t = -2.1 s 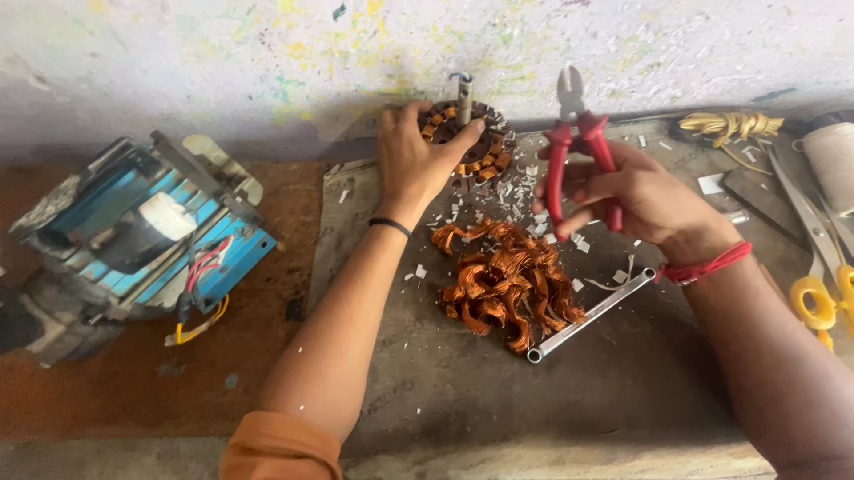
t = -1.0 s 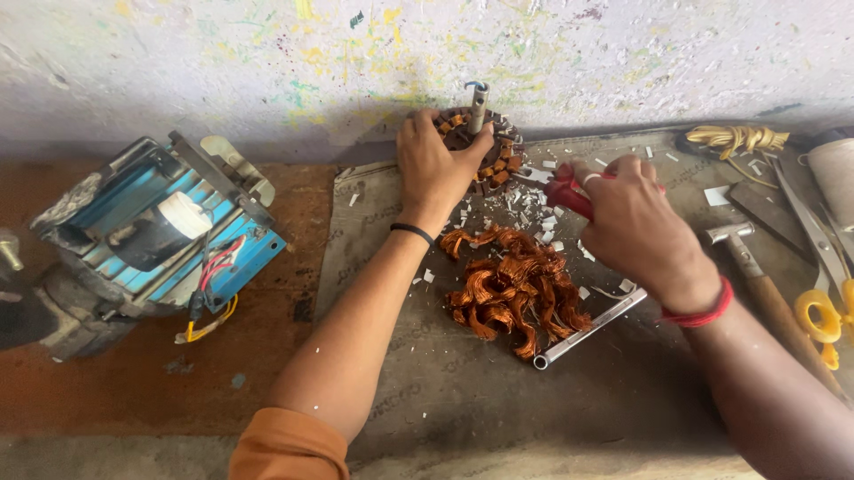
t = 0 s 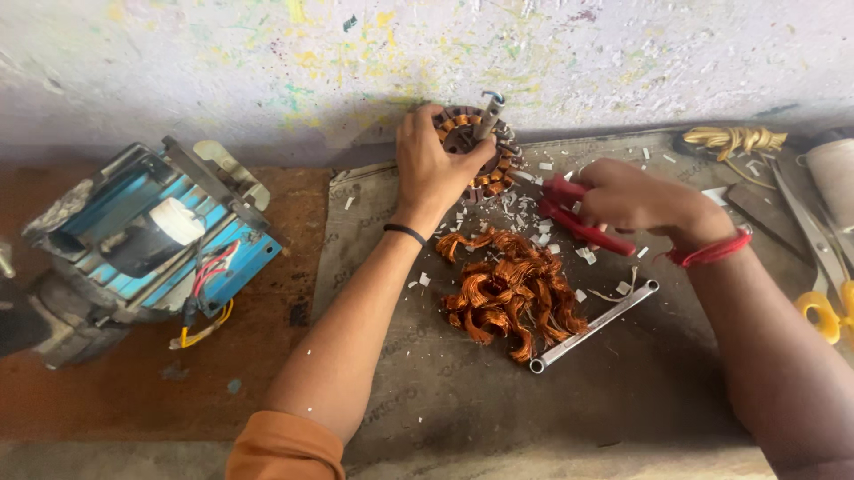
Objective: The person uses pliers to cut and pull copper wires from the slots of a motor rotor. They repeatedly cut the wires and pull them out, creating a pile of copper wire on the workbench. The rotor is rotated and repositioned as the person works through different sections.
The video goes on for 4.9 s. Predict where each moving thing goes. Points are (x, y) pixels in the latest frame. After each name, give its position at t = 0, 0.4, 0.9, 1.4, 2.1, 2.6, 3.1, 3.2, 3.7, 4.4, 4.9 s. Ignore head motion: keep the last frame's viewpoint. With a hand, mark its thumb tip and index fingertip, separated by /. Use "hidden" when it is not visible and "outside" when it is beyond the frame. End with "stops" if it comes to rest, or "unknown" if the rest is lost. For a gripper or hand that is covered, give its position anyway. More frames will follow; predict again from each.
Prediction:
red-handled cutting pliers: (564, 201) (558, 188) (554, 191) (571, 196) (586, 158) (578, 174) (597, 196) (583, 227) (602, 223) (574, 197) (561, 197)
small copper wire bundle: (507, 169) (507, 162) (517, 162) (512, 160) (516, 158) (530, 149) (547, 183) (525, 225) (526, 245) hidden hidden
left hand: (492, 141)/(442, 110) (489, 134)/(439, 110) (492, 134)/(442, 108) (489, 132)/(444, 110) (489, 134)/(445, 114) (492, 148)/(451, 107) (492, 140)/(448, 108) (490, 137)/(448, 111) (494, 137)/(449, 110) (494, 132)/(434, 131) (495, 134)/(433, 131)
right hand: (570, 201)/(563, 221) (582, 200)/(576, 206) (581, 193)/(559, 175) (590, 222)/(569, 214) (580, 177)/(564, 135) (581, 178)/(582, 190) (624, 210)/(580, 200) (607, 225)/(558, 218) (604, 247)/(570, 216) (594, 221)/(560, 169) (575, 204)/(558, 184)

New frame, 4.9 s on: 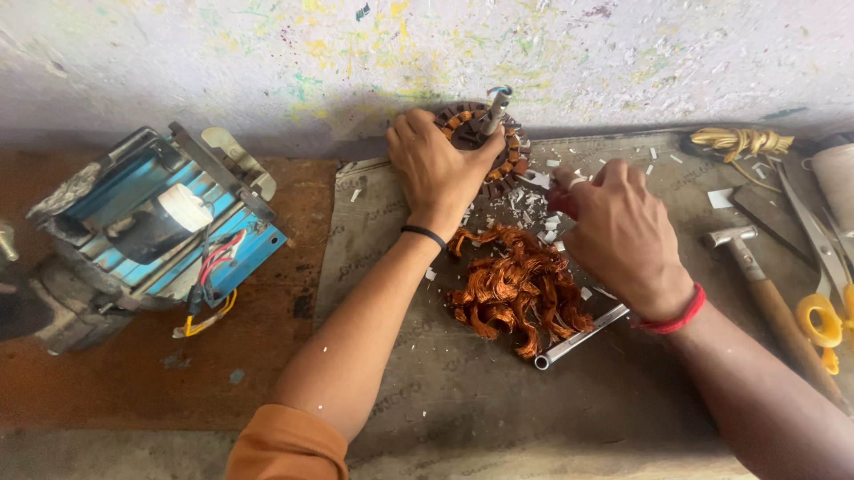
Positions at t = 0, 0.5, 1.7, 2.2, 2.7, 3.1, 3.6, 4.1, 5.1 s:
red-handled cutting pliers: (564, 197) (565, 190) (580, 166) (577, 188) (576, 179) (601, 210) (692, 216) (719, 171) (719, 171)
small copper wire bundle: (516, 167) (520, 160) (515, 162) (523, 156) (533, 151) (544, 193) (547, 224) (531, 242) hidden
left hand: (499, 132)/(438, 128) (497, 127)/(438, 127) (499, 133)/(442, 122) (498, 136)/(445, 115) (498, 138)/(448, 113) (505, 139)/(455, 110) stops
right hand: (579, 205)/(561, 184) (581, 193)/(563, 167) (579, 183)/(554, 147) (609, 212)/(587, 204) (598, 193)/(585, 194) (623, 226)/(609, 237) (706, 230)/(721, 214) (574, 248)/(519, 227) (524, 167)/(535, 166)

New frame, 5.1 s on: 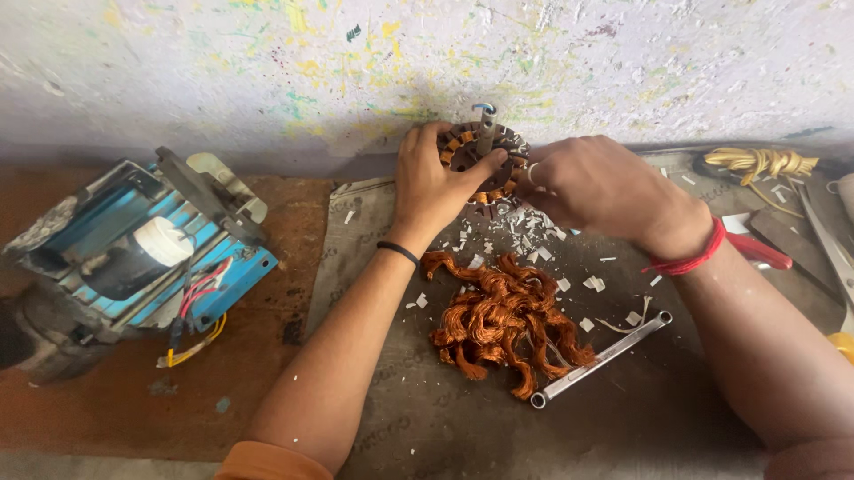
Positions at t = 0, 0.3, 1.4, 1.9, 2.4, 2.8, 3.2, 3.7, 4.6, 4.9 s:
right hand: (521, 199)/(533, 196) (535, 181)/(531, 182) (528, 246)/(519, 246) (520, 207)/(510, 208) (513, 217)/(507, 210) (520, 210)/(512, 205) (514, 217)/(508, 212) (533, 216)/(523, 212) (555, 283)/(548, 249) (545, 308)/(504, 233)

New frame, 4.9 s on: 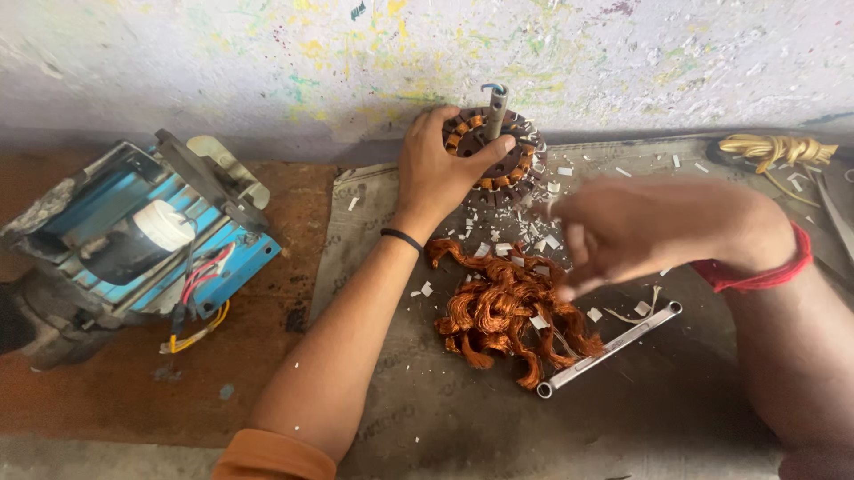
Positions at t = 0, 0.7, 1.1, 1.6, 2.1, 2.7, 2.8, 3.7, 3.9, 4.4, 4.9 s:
round motor rotor with shaft and copper windings: (491, 153) (496, 153) (492, 153) (493, 149) (493, 147) (513, 116) (513, 132) (498, 154) stops
left hand: (512, 146)/(460, 116) (499, 135)/(464, 110) (364, 100)/(376, 93) (484, 125)/(448, 82) (501, 134)/(452, 92) (527, 119)/(479, 77) (529, 138)/(476, 87) (493, 150)/(465, 96) (491, 145)/(472, 99) (502, 157)/(471, 109) (481, 151)/(469, 108)
right hand: (554, 296)/(513, 219) (560, 284)/(548, 234) (541, 174)/(543, 115) (534, 168)/(522, 147) (537, 165)/(526, 153) (560, 130)/(555, 118) (559, 127)/(556, 115) (554, 176)/(544, 174) (546, 183)/(546, 182) (550, 178)/(558, 186) (547, 171)/(548, 180)

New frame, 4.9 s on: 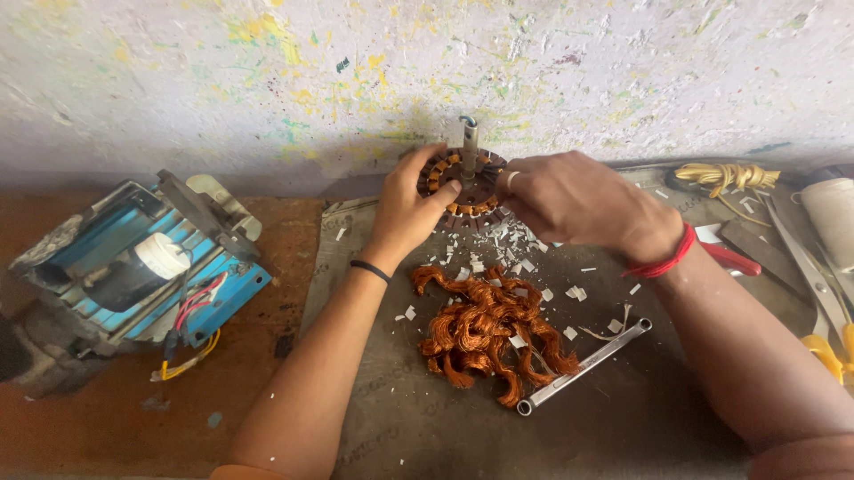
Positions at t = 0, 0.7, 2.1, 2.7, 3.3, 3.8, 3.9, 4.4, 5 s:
left hand: (455, 185)/(443, 146) (451, 183)/(446, 147) (466, 181)/(445, 157) (468, 181)/(444, 156) (470, 194)/(440, 149) (457, 208)/(454, 170) (464, 197)/(439, 165) (458, 175)/(438, 196) (458, 172)/(439, 180)
right hand: (513, 201)/(516, 209) (502, 223)/(497, 214) (532, 287)/(509, 212) (534, 302)/(500, 268) (517, 219)/(504, 212) (511, 225)/(513, 200) (508, 225)/(514, 210) (487, 224)/(501, 209) (489, 211)/(519, 224)

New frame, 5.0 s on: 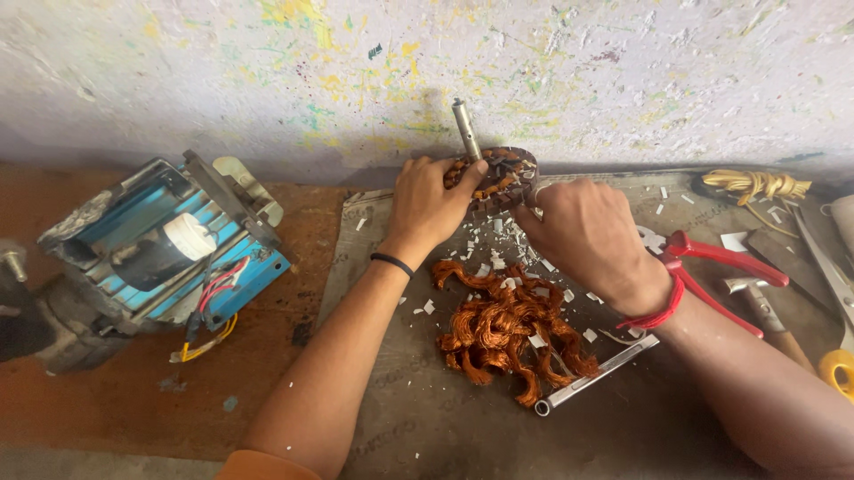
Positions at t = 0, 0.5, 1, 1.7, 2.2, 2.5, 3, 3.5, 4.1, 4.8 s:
left hand: (487, 166)/(464, 174) (486, 167)/(461, 173) (486, 168)/(462, 175) (499, 189)/(467, 147) stops
right hand: (518, 208)/(547, 222) (526, 237)/(541, 234) (519, 210)/(523, 206) (552, 216)/(541, 212) (552, 202)/(554, 216) (552, 200)/(537, 212) (566, 197)/(535, 212) (559, 217)/(543, 220) (536, 209)/(558, 219) (562, 236)/(555, 227)

